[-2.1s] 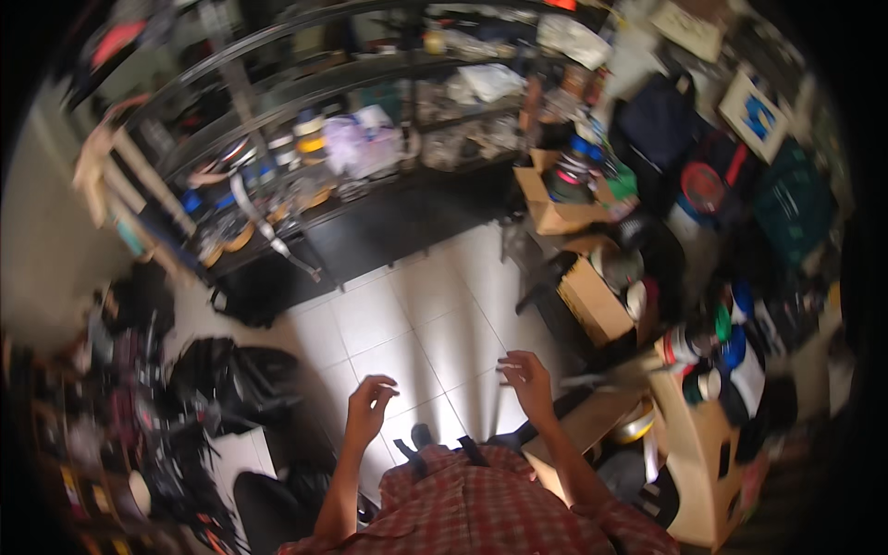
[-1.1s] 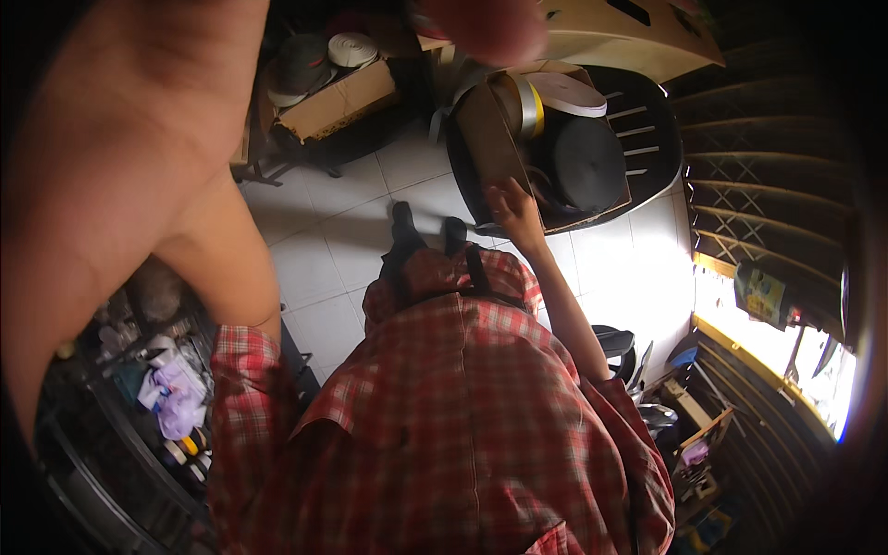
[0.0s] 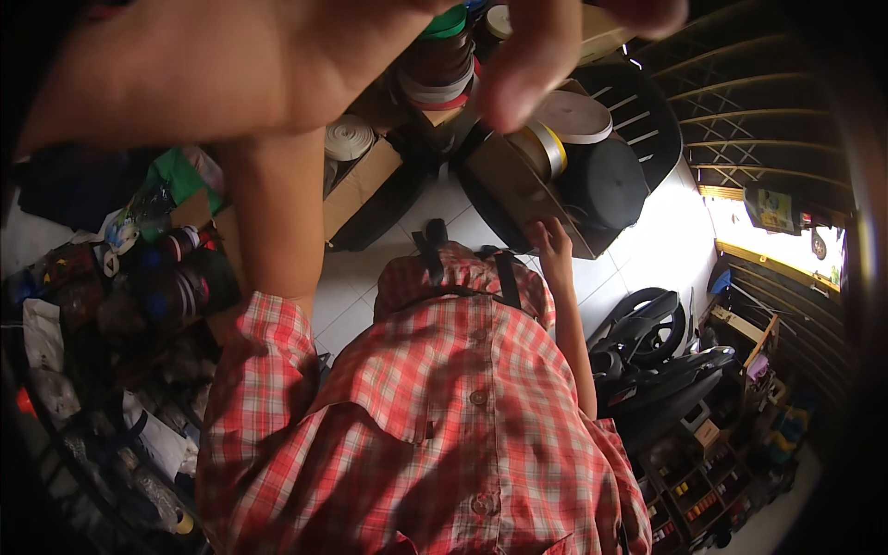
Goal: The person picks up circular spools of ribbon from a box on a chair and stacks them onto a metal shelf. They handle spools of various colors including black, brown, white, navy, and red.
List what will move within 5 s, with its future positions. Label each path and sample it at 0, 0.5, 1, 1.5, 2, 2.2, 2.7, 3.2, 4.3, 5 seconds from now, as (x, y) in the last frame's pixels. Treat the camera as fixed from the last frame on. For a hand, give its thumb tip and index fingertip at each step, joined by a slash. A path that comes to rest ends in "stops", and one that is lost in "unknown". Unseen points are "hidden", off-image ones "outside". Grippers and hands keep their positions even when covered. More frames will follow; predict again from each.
left hand: outside (506, 216)/(509, 216) (602, 257)/(601, 250) (645, 221)/(628, 229) (662, 194)/(656, 225) (640, 193)/(639, 185) (623, 154)/(609, 138) (620, 162)/(596, 143) (635, 190)/(635, 198) (577, 185)/(581, 221)
right hand: (538, 222)/(533, 220) (569, 221)/(564, 221) (626, 198)/(590, 214) (631, 196)/(607, 191) (632, 203)/(615, 194) (654, 202)/(625, 180) (640, 189)/(631, 165) (634, 198)/(618, 178) (644, 187)/(641, 180) (527, 208)/(539, 183)

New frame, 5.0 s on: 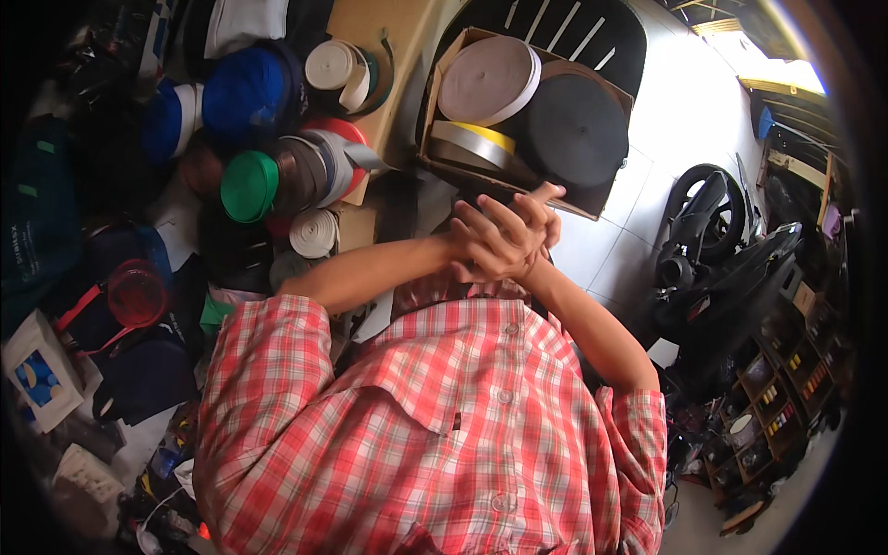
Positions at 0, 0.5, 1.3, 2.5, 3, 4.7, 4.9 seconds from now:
large black ribbon spool: (576, 129) (576, 129) (576, 129) (576, 129) (564, 128) (355, 473) (360, 518)
left hand: (520, 189)/(550, 212) (469, 149)/(528, 193) (544, 130)/(547, 162) (570, 173)/(558, 165) (524, 132)/(499, 128) (380, 486)/(363, 466) (394, 520)/(379, 505)
right hand: (470, 263)/(470, 229) (452, 194)/(420, 196) (528, 168)/(539, 140) (605, 154)/(604, 155) (602, 132)/(604, 135) (364, 446)/(336, 434) (353, 512)/(322, 497)

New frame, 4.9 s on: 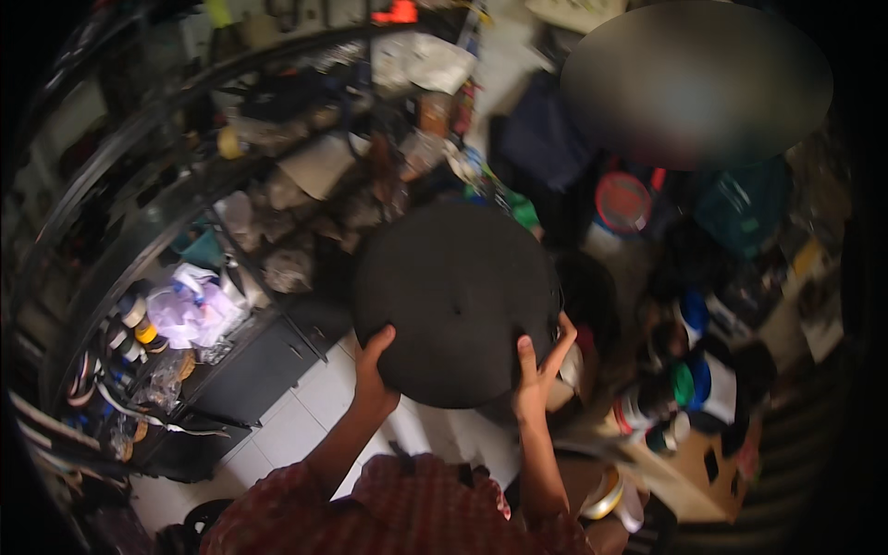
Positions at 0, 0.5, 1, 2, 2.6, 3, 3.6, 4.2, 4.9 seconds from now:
large black ribbon spool: (457, 302) (325, 140) (303, 55) (322, 29) (332, 25) (332, 26) (327, 24) (327, 26) (319, 25)
left hand: (387, 329)/(389, 306) (259, 171)/(266, 157) (300, 92)/(258, 46) (317, 28)/(282, 29) (320, 28)/(288, 26) (323, 29)/(320, 18) (322, 36)/(321, 23) (332, 47)/(322, 29) (331, 32)/(329, 20)
right hand: (527, 334)/(556, 309) (404, 140)/(415, 132) (361, 39)/(367, 43) (361, 9)/(355, 17) (390, 12)/(385, 13) (377, 2)/(367, 22) (383, 25)/(381, 21) (371, 73)/(365, 73) (385, 56)/(373, 59)

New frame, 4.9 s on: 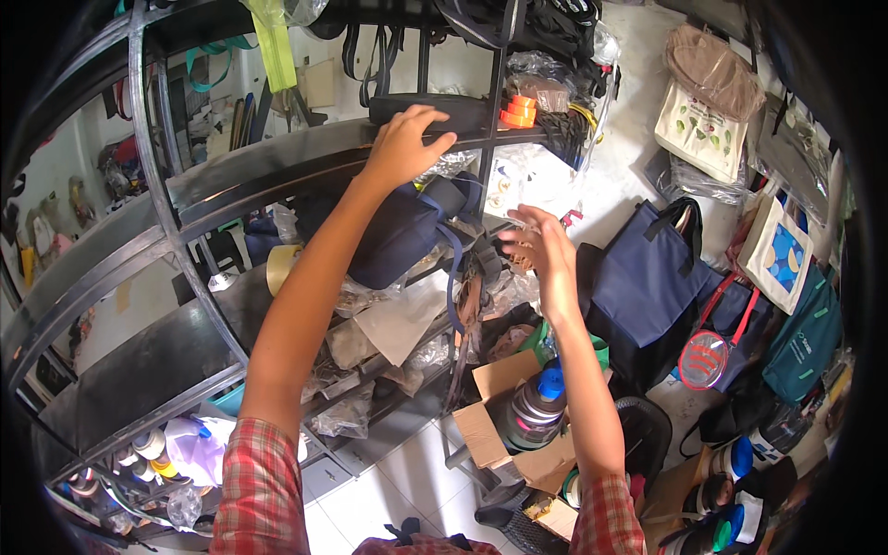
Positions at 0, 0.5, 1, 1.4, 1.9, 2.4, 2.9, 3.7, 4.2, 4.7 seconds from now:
left hand: (455, 138)/(447, 114) (423, 122)/(411, 118) (437, 117)/(423, 113) (574, 371)/(562, 308) (574, 487)/(582, 498) outside unknown
right hand: (549, 218)/(520, 209) (469, 160)/(474, 137) (472, 159)/(477, 132) (571, 286)/(535, 267) (528, 511)/(590, 474) outside unknown

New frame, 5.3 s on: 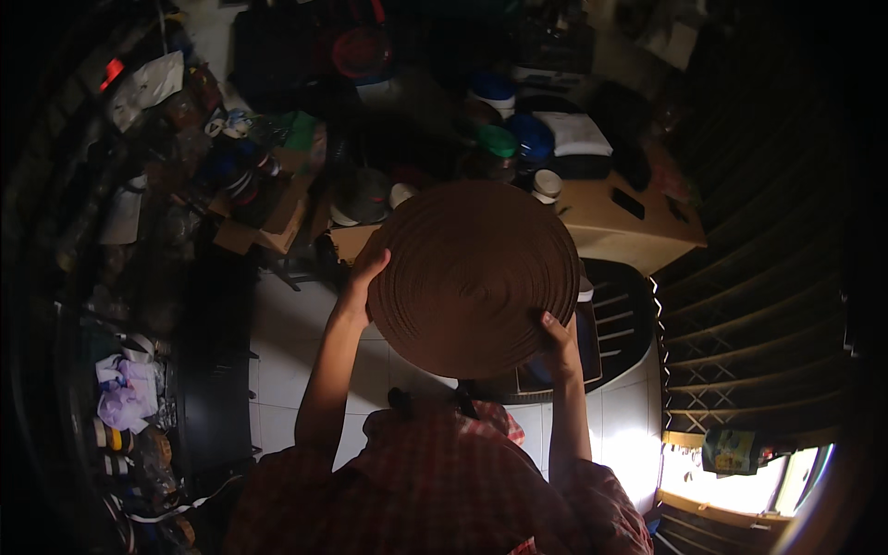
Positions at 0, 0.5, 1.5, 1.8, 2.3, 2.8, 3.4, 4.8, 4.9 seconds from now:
brown ribbon spool with pale stripe: (473, 279) (141, 322) (48, 226) (43, 185) (49, 142) (62, 120) (68, 116) (32, 182) (32, 184)
left hand: (382, 247)/(395, 233) (138, 373)/(146, 347) (37, 264)/(34, 254) (21, 216)/(24, 203) unknown
right hand: (545, 314)/(540, 283) (222, 256)/(233, 228) (91, 167)/(100, 157) (68, 133)/(74, 128) (70, 99)/(72, 104) (84, 86)/(84, 85) (101, 78)/(99, 76) (51, 155)/(44, 144) (51, 158)/(43, 148)

